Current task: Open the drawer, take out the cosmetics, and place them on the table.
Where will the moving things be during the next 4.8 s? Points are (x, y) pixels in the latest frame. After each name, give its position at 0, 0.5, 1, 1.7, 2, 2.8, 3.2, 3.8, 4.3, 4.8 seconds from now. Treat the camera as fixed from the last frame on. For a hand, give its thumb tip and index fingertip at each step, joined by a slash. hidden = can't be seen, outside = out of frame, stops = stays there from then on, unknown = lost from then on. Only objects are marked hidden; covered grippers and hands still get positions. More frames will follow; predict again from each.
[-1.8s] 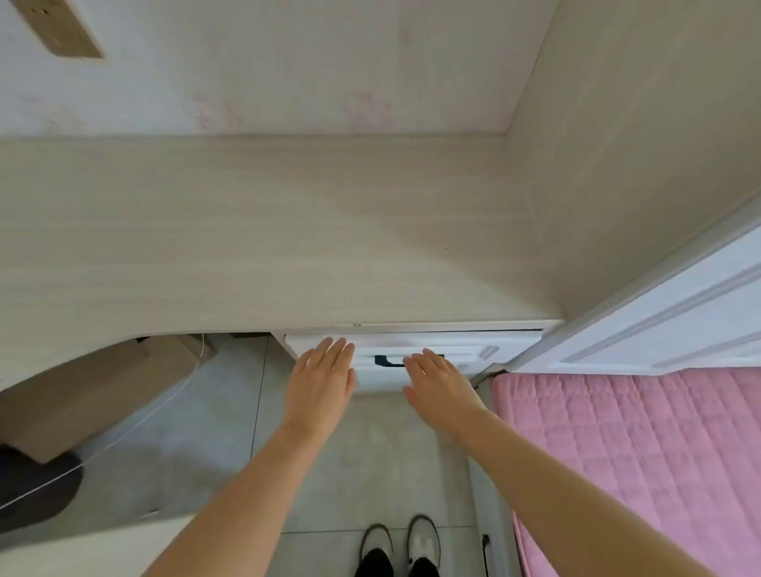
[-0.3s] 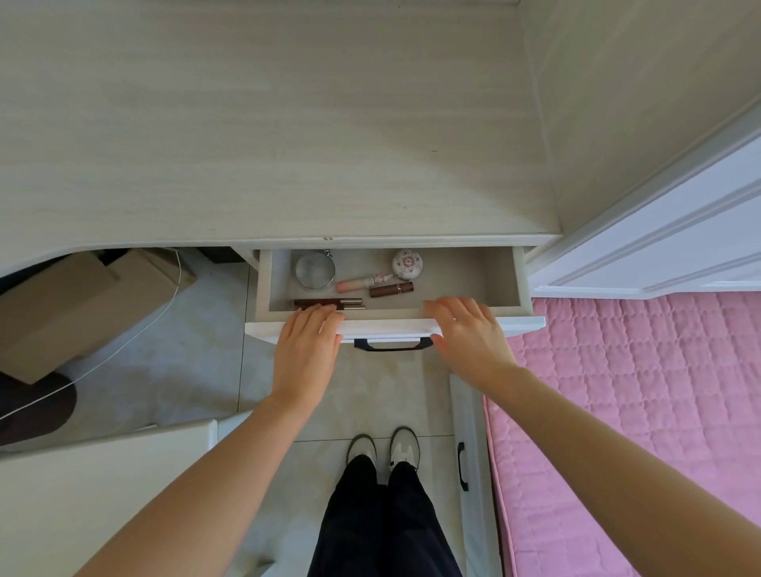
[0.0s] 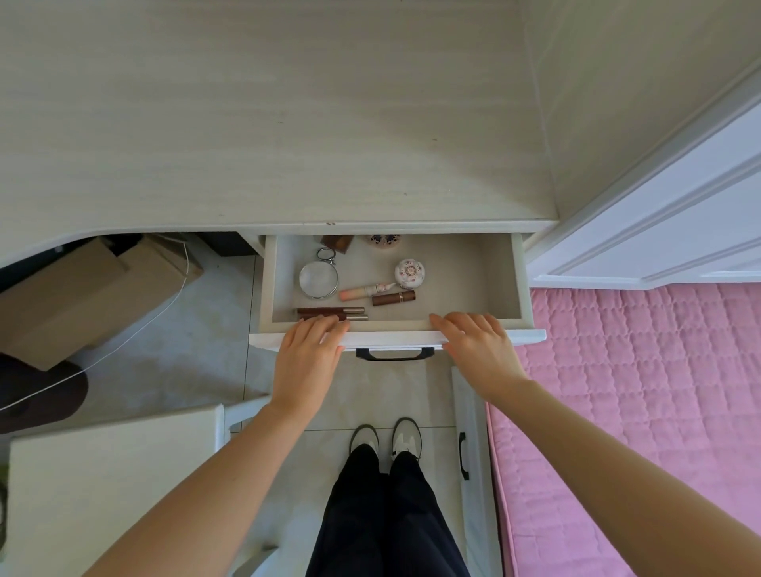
white wooden drawer with black handle: (396, 292) (398, 312) (396, 323) (406, 347) stops
round white-lidded jar with key ring: (319, 278) (319, 278) (319, 278) (319, 278) (311, 290) (327, 301) (331, 298) (300, 228) (195, 91) (177, 50)
ornate blue and rose-gold compact: (383, 240) (383, 240) (383, 240) (383, 240) (383, 240) (358, 247) (363, 241) (343, 166) (239, 22) outside
left hand: (336, 350)/(341, 325) (333, 407)/(342, 380) (344, 407)/(342, 397) (321, 320)/(316, 301) (318, 346)/(316, 317) (332, 352)/(323, 319) (335, 331)/(330, 311) (316, 263)/(307, 248) (232, 143)/(222, 132) (201, 81)/(192, 70)
right hand: (458, 351)/(441, 322) (459, 401)/(444, 371) (451, 414)/(445, 391) (402, 301)/(404, 291) (385, 286)/(407, 271) (386, 309)/(388, 279) (387, 297)/(377, 276) (382, 255)/(378, 230) (311, 143)/(319, 117) (267, 70)/(277, 52)

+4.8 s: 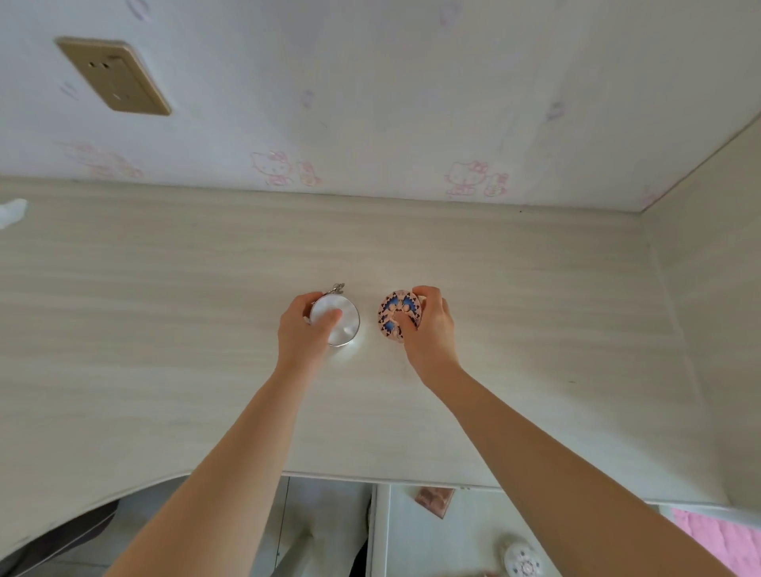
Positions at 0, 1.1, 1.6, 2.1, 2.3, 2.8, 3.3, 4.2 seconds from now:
round white-lidded jar with key ring: (335, 320) (336, 311) (354, 308) stops
square brown eyeshadow palette: (434, 500) (434, 500) (434, 500) (434, 500) (434, 500) (434, 500) (441, 495) (445, 526)
left hand: (335, 312)/(325, 295) (348, 326)/(327, 296) (365, 326)/(350, 302) (363, 348)/(350, 322) (375, 404)/(366, 375) (457, 569)/(455, 529) (442, 513)/(429, 471) (443, 539)/(437, 500)
right hand: (405, 311)/(415, 290) (380, 329)/(394, 296) (409, 341)/(411, 306) (427, 359)/(434, 318) (444, 411)/(451, 369) outside/(526, 530) (530, 571)/(533, 536) outside/(524, 548)

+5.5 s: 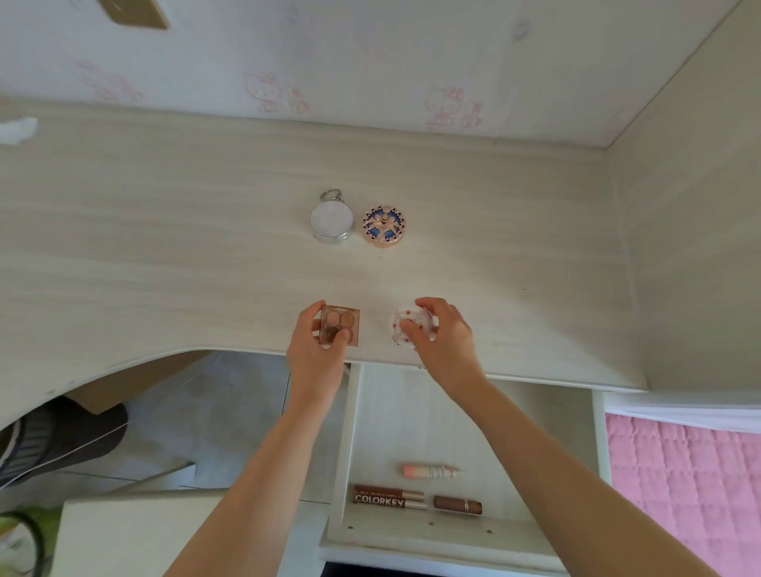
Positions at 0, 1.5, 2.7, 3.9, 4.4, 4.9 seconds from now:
square brown eyeshadow palette: (339, 326) (333, 297) (332, 267) stops
small white floral jar: (411, 326) (381, 296) (376, 265) stops
peach and white lip balm tube: (429, 471) (429, 471) (429, 471) (422, 471) (418, 470) (459, 465)
slim brown lip gloss with gold cap: (389, 491) (389, 491) (389, 491) (389, 491) (399, 493) (399, 468)
left hand: (343, 329)/(326, 300) (346, 314)/(335, 291) (353, 308)/(342, 280) (397, 492)/(404, 478) (391, 489)/(396, 490) (403, 471)/(405, 469)
right hand: (406, 320)/(416, 300) (369, 317)/(385, 277) (396, 308)/(407, 275) (436, 482)/(436, 458) (439, 477)/(428, 453) (466, 471)/(462, 469)

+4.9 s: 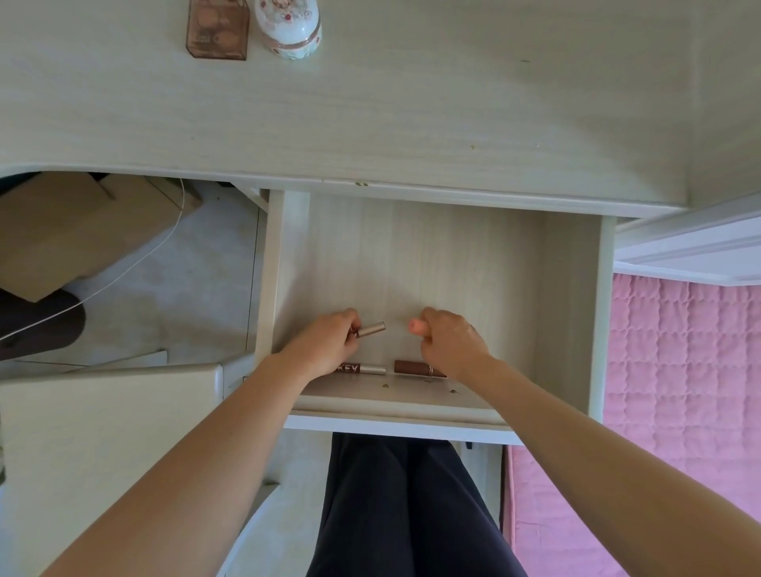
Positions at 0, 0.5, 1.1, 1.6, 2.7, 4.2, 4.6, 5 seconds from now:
peach and white lip balm tube: (424, 327) (421, 356) (423, 364) (457, 328) (491, 76) (435, 17) stops
short brown lipstick: (420, 369) (420, 369) (412, 371) (446, 342) (468, 72) (412, 5) stops
slim brown lip gloss with gold cap: (357, 334) (357, 350) (360, 364) (353, 320) (393, 79) (378, 15) (375, 22) (375, 22)
red COLORKEY lip gloss with silver cap: (356, 369) (356, 369) (359, 374) (360, 330) (406, 92) (391, 29) (390, 22) (390, 22)
left hand: (355, 333)/(358, 332) (355, 361)/(352, 360) (358, 374)/(354, 374) (373, 316)/(376, 316) (418, 49)/(401, 57) outside (367, 12)/(368, 8) (365, 201)/(368, 158)
right hand: (430, 332)/(426, 330) (422, 361)/(425, 365) (418, 376)/(427, 376) (445, 349)/(449, 347) (468, 57)/(476, 62) (433, 7)/(445, 12) (451, 15)/(459, 8) (473, 212)/(479, 163)

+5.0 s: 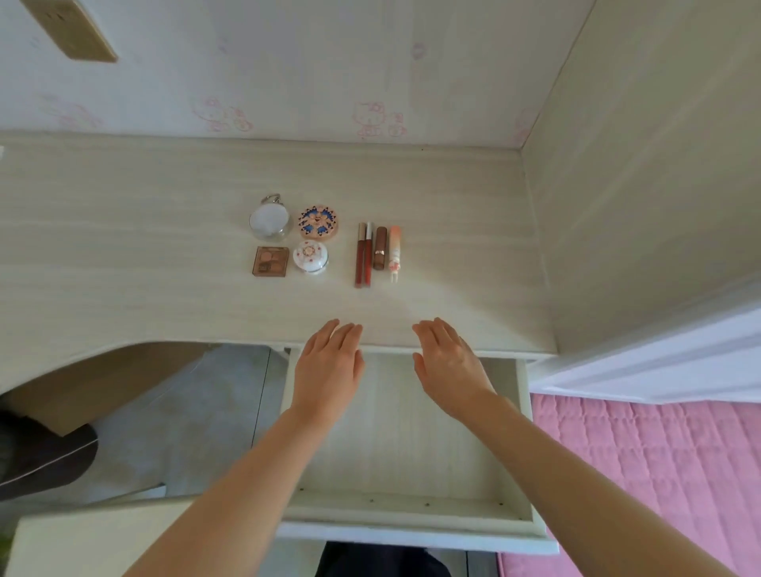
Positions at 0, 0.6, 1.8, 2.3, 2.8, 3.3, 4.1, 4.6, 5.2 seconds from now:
white wooden drawer with black handle: (407, 450) (407, 450) (405, 426) (407, 402) (408, 384) (407, 377) (406, 375) (404, 365) (403, 364)
left hand: (352, 357)/(354, 332) (388, 549)/(378, 504) (352, 535)/(376, 493) (361, 477)/(382, 441) (363, 423)/(383, 395) (369, 393)/(372, 386) (332, 372)/(330, 375) (328, 359)/(331, 357) (328, 359)/(328, 360)
right hand: (420, 362)/(421, 333) (428, 553)/(433, 506) (467, 546)/(433, 506) (468, 478)/(436, 447) (451, 425)/(435, 403) (460, 408)/(450, 394) (481, 382)/(481, 381) (484, 367)/(479, 366) (481, 372)/(477, 368)

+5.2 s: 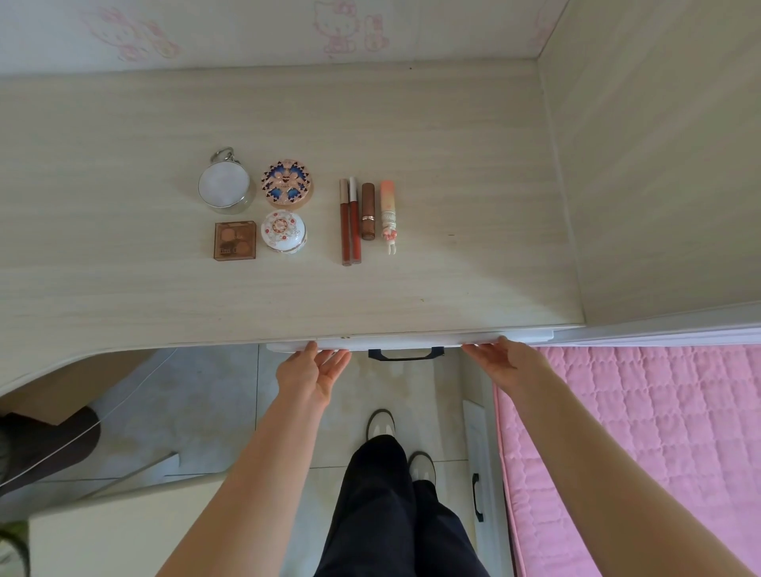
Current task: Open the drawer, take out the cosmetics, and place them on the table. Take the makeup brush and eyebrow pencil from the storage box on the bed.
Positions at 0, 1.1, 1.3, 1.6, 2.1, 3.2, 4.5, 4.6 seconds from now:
left hand: (321, 348)/(322, 346) (390, 416)/(390, 400) (443, 460)/(443, 436) (522, 522)/(523, 480) outside outside outside outside
right hand: (494, 344)/(488, 337) (510, 431)/(506, 410) (550, 499)/(546, 463) outside/(579, 570) outside outside outside outside

